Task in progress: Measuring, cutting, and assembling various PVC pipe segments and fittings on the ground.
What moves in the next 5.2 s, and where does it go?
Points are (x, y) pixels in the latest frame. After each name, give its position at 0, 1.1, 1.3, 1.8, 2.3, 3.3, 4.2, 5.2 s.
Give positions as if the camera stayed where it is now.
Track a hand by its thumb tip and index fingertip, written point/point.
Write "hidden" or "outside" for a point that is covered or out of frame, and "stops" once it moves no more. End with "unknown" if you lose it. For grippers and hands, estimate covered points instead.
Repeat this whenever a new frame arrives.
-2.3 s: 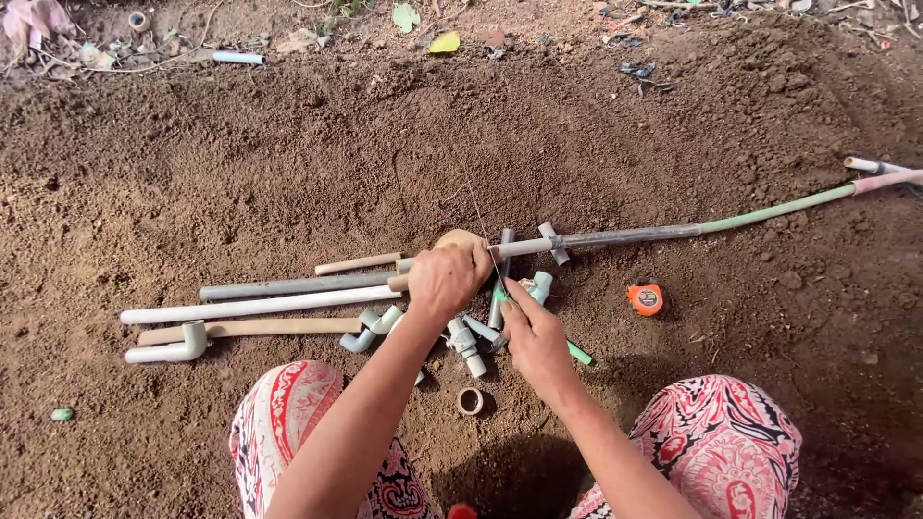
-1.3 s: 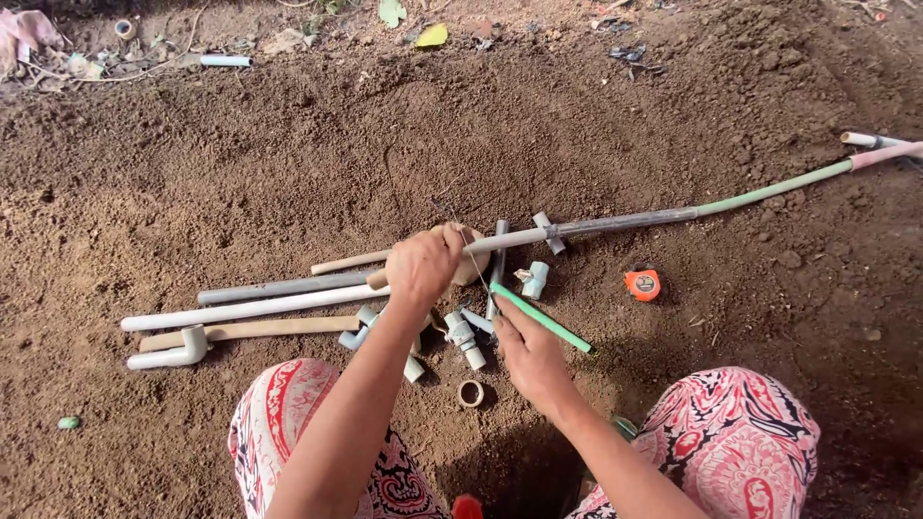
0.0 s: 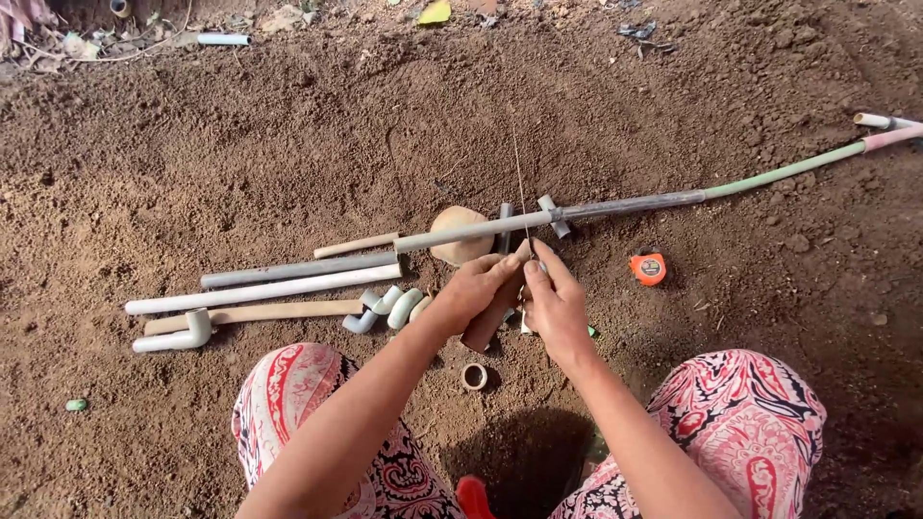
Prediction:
short tan PVC pipe: (495, 277) (459, 229) (441, 219) (423, 226) (437, 232) (439, 240) (445, 252) (451, 259)
thin hacksaw blade: (524, 209) (514, 204) (487, 215) (472, 226) (482, 217) (488, 233) (493, 242) (502, 245)
left hand: (521, 257)/(520, 272) (476, 195)/(485, 203) (453, 180)/(466, 205) (459, 189)/(450, 218) (472, 204)/(460, 228) (479, 210)/(464, 225) (477, 228)/(470, 226) (472, 240)/(481, 221)
right hand: (534, 264)/(535, 242) (535, 288)/(536, 258) (522, 298)/(518, 266) (510, 309)/(507, 281) (509, 289)/(505, 266) (514, 291)/(511, 270) (512, 295)/(512, 272) (517, 289)/(517, 266)

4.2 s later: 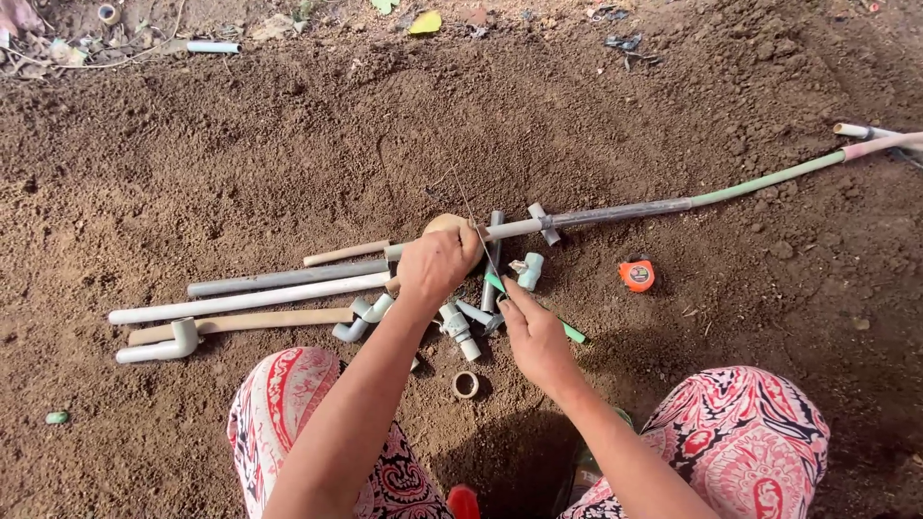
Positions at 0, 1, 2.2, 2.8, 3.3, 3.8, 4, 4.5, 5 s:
short tan PVC pipe: (438, 261) (444, 268) (435, 261) (438, 262) (458, 270) (455, 275) (436, 261) (443, 264) (449, 266)
thin hacksaw blade: (486, 251) (495, 254) (483, 246) (489, 247) (489, 225) (487, 226) (486, 251) (486, 239) (492, 240)
left hand: (471, 237)/(463, 234) (466, 249)/(474, 230) (457, 241)/(461, 226) (458, 244)/(465, 230) (485, 242)/(472, 268) (480, 247)/(463, 274) (453, 241)/(458, 225) (462, 241)/(468, 225) (461, 250)/(470, 232)

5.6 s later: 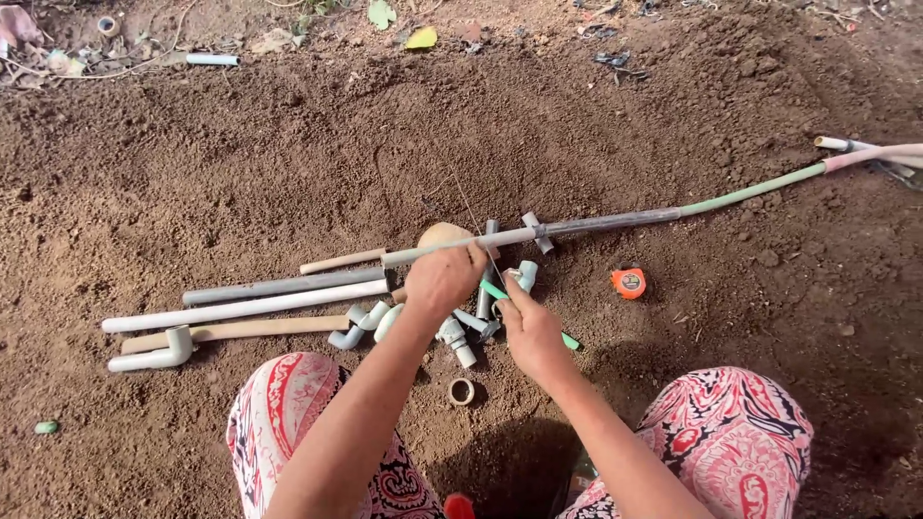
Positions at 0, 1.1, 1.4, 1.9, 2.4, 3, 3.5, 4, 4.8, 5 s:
left hand: (461, 258)/(469, 242) (453, 242)/(459, 226) (456, 244)/(460, 229) (454, 245)/(458, 229) (451, 244)/(455, 231) (463, 261)/(474, 243) (458, 258)/(466, 238) (458, 250)/(461, 233) (471, 257)/(479, 244) (454, 243)/(463, 228)

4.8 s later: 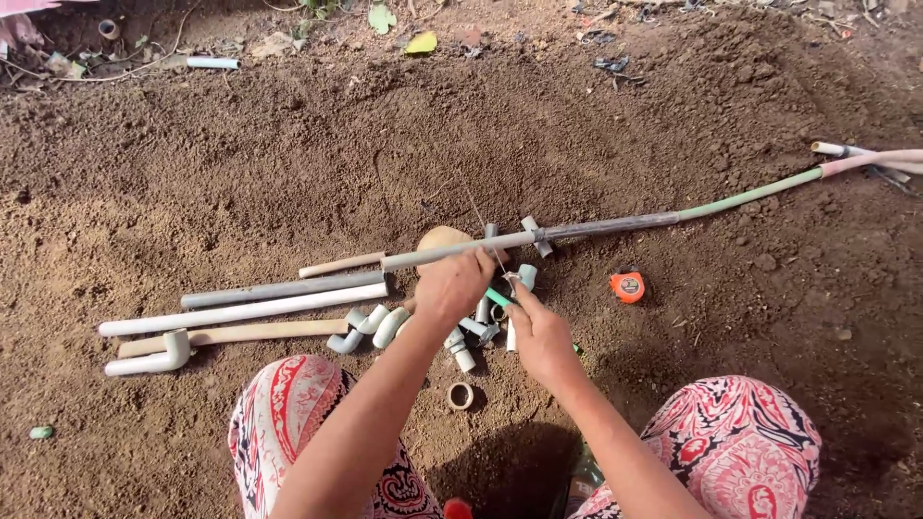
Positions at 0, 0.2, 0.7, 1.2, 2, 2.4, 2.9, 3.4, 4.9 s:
short tan PVC pipe: (456, 281) (437, 270) stops
thin hacksaw blade: (489, 239) (484, 255) stops
left hand: (470, 262)/(478, 249) (453, 248)/(462, 234) (458, 249)/(461, 232) (454, 244)/(458, 232) (449, 254)/(454, 235) (451, 261)/(462, 243) (451, 260)/(461, 240) (455, 251)/(461, 239) (452, 250)/(460, 238)

